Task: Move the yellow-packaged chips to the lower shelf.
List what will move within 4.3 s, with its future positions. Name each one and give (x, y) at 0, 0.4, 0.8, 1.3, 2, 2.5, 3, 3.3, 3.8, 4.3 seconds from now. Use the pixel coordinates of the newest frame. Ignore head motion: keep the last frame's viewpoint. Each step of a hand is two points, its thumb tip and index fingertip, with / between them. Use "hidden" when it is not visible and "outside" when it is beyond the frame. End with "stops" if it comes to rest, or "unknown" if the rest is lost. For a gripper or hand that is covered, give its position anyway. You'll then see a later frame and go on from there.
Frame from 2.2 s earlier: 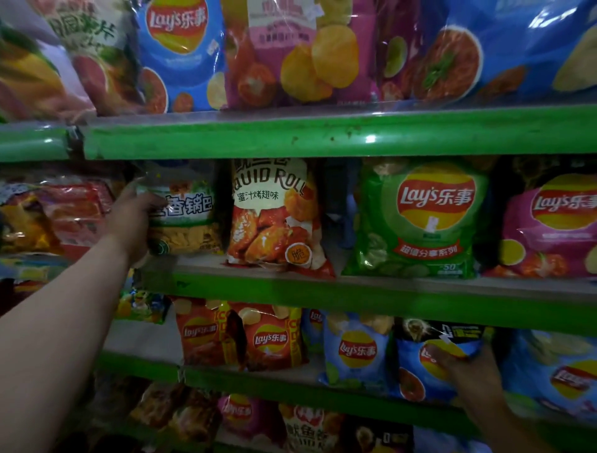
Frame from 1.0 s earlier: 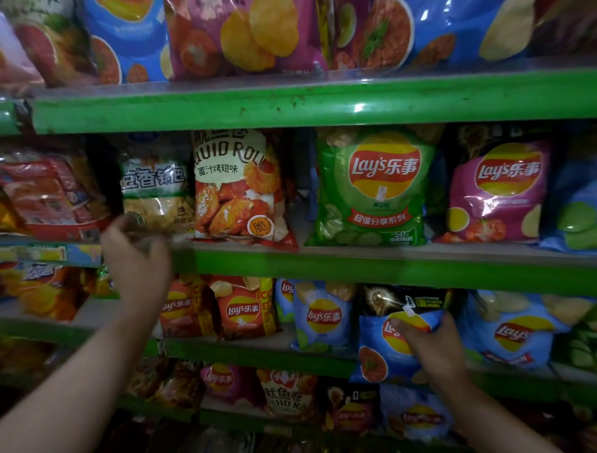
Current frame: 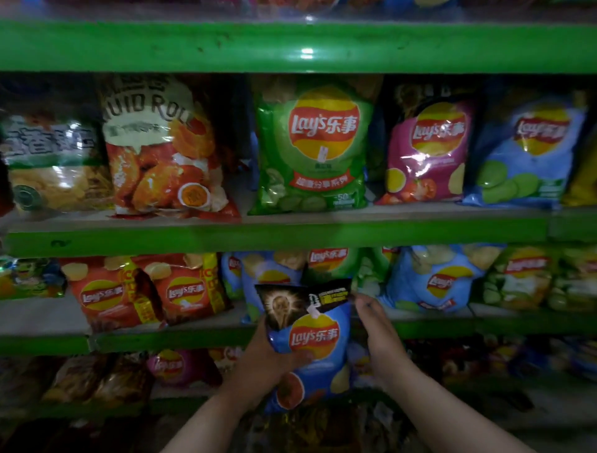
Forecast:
small dark blue Lay's bag with black top: (310, 344) (368, 344) (416, 331) (330, 315) (222, 323) (198, 330) (215, 334) (269, 322) (319, 313) (324, 307)
large green Lay's bag: (314, 145) (314, 145) (314, 145) (314, 145) (340, 178) (354, 330) (354, 280) (354, 283) stops
light blue Lay's bag with red ribbon label: (437, 278) (437, 278) (437, 278) (437, 278) (437, 278) (437, 278) (437, 278) (437, 278) (444, 279) (484, 289)
left hand: (316, 356)/(289, 307) (386, 357)/(344, 308) (427, 345)/(399, 310) (339, 335)/(316, 300) (245, 339)/(199, 311) (215, 340)/(186, 307) (231, 346)/(198, 321) (276, 337)/(253, 313) (332, 327)/(304, 302) (337, 320)/(297, 297)
right hand: (354, 298)/(348, 298) (451, 325)/(441, 328) (494, 303)/(492, 304) (390, 173)/(391, 140) (374, 161)/(362, 146) (375, 336)/(372, 290) (364, 286)/(383, 256) (374, 291)/(387, 264) (449, 273)/(475, 249) (503, 277)/(514, 259)

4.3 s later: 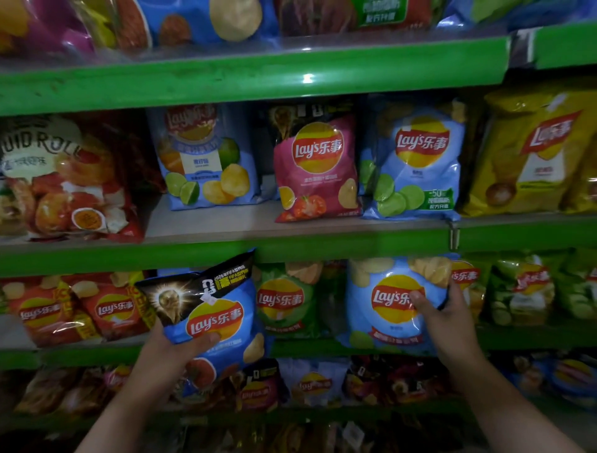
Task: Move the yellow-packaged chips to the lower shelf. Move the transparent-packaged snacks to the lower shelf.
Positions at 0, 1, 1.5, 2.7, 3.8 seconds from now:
small dark blue Lay's bag with black top: (210, 324) (55, 328) (108, 317) (249, 275) (523, 402)
light blue Lay's bag with red ribbon label: (396, 304) (181, 177) (186, 171) stops
left hand: (213, 338)/(190, 314) (66, 347)/(62, 321) (88, 340)/(72, 303) (250, 295)/(238, 265) (524, 434)/(478, 359)
right hand: (411, 291)/(422, 273) (198, 131)/(224, 129) (217, 115)/(237, 100) (322, 186)/(330, 154) (537, 388)/(547, 366)

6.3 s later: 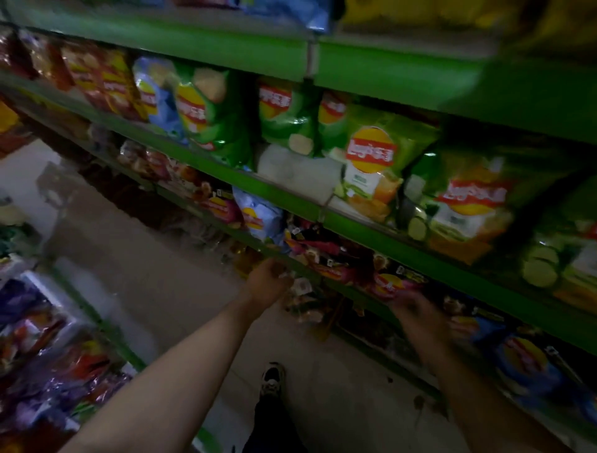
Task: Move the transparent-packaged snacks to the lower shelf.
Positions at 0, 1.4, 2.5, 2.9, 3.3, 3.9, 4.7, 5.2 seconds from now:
pale blue lime Lay's bag with white label: (259, 217) (211, 199) outside outside outside outside outside outside
pink tomato Lay's bag with black top: outside outside outside outside (198, 25) (167, 25) (230, 223) (245, 210)
left hand: (291, 279)/(288, 274) (167, 202)/(173, 161) outside outside outside outside (159, 158)/(154, 153) (149, 153)/(145, 147)
right hand: (390, 301)/(392, 294) (193, 161)/(204, 165) outside outside outside outside (224, 219)/(242, 210) (246, 209)/(254, 214)

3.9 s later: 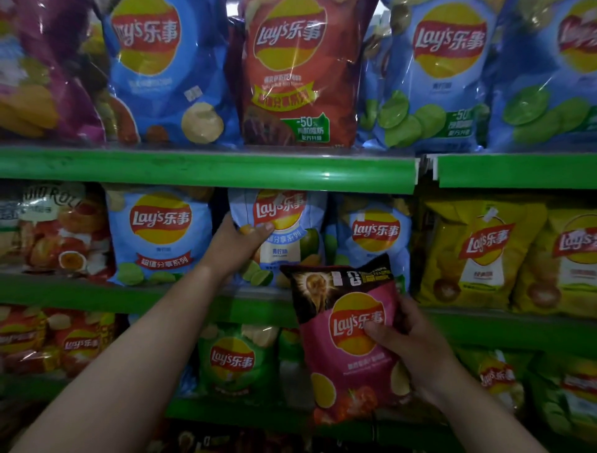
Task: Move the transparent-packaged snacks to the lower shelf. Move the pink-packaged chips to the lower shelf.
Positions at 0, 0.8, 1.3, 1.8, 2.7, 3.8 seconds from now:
pale blue lime Lay's bag with white label: (278, 234) (300, 240) (300, 240) (300, 240) (300, 240) hidden
pink tomato Lay's bag with black top: (353, 338) outside outside stops
left hand: (271, 225)/(259, 212) (180, 431)/(177, 425) (138, 423)/(136, 418) (153, 362)/(132, 345) (130, 349)/(121, 339) outside
right hand: (364, 327)/(369, 292) outside outside (253, 441)/(257, 451) (205, 436)/(201, 431) (13, 223)/(86, 190)

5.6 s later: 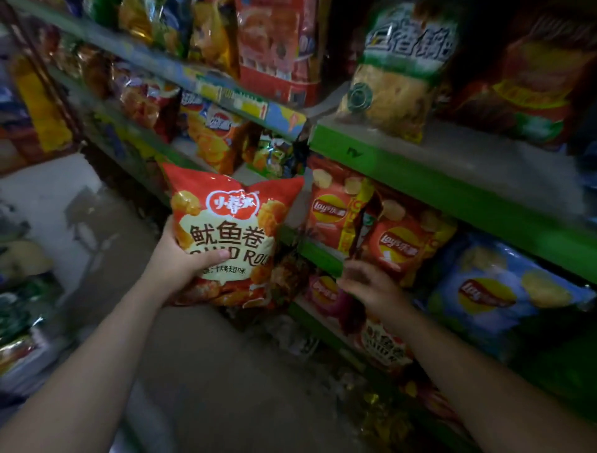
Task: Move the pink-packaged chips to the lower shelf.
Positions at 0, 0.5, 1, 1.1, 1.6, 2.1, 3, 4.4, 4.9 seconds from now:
orange squid roll snack bag: (229, 238) (243, 288) (251, 284) (251, 282) (273, 294) (323, 290) (321, 280) hidden hidden
pink tomato Lay's bag with black top: (328, 297) (321, 295) (315, 293) (316, 292) (314, 342) (335, 381) (327, 333) hidden hidden
left hand: (230, 255)/(198, 209) (237, 303)/(217, 272) (246, 301)/(230, 269) (245, 297)/(227, 268) (267, 305)/(255, 272) (313, 295)/(310, 267) (309, 328)/(322, 294) unknown

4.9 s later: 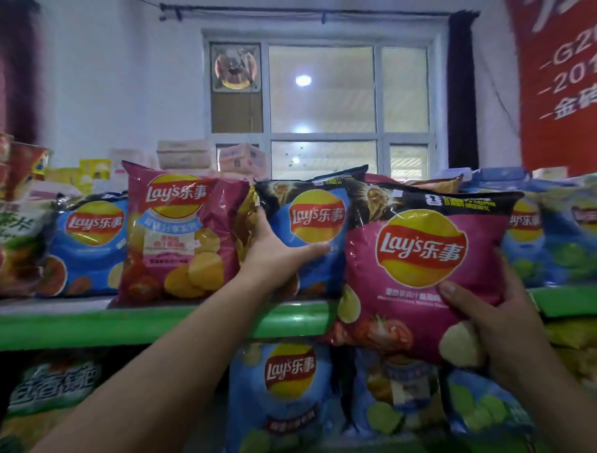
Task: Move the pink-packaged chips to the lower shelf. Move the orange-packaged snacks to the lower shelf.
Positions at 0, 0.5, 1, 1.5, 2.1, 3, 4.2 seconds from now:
pink tomato Lay's bag with black top: (422, 271) (452, 241) (311, 232) stops
large dark blue Lay's bag with black top: (310, 234) (296, 167) (97, 193) (119, 295) (123, 414) outside outside
left hand: (329, 245)/(262, 202) (295, 192)/(233, 121) (104, 217)/(9, 138) (96, 330)/(22, 242) outside/(31, 373) outside outside
right hand: (446, 292)/(465, 244) (473, 255)/(493, 219) (325, 226)/(350, 201) (317, 233)/(353, 208) (191, 380)/(211, 317) outside/(200, 431) outside

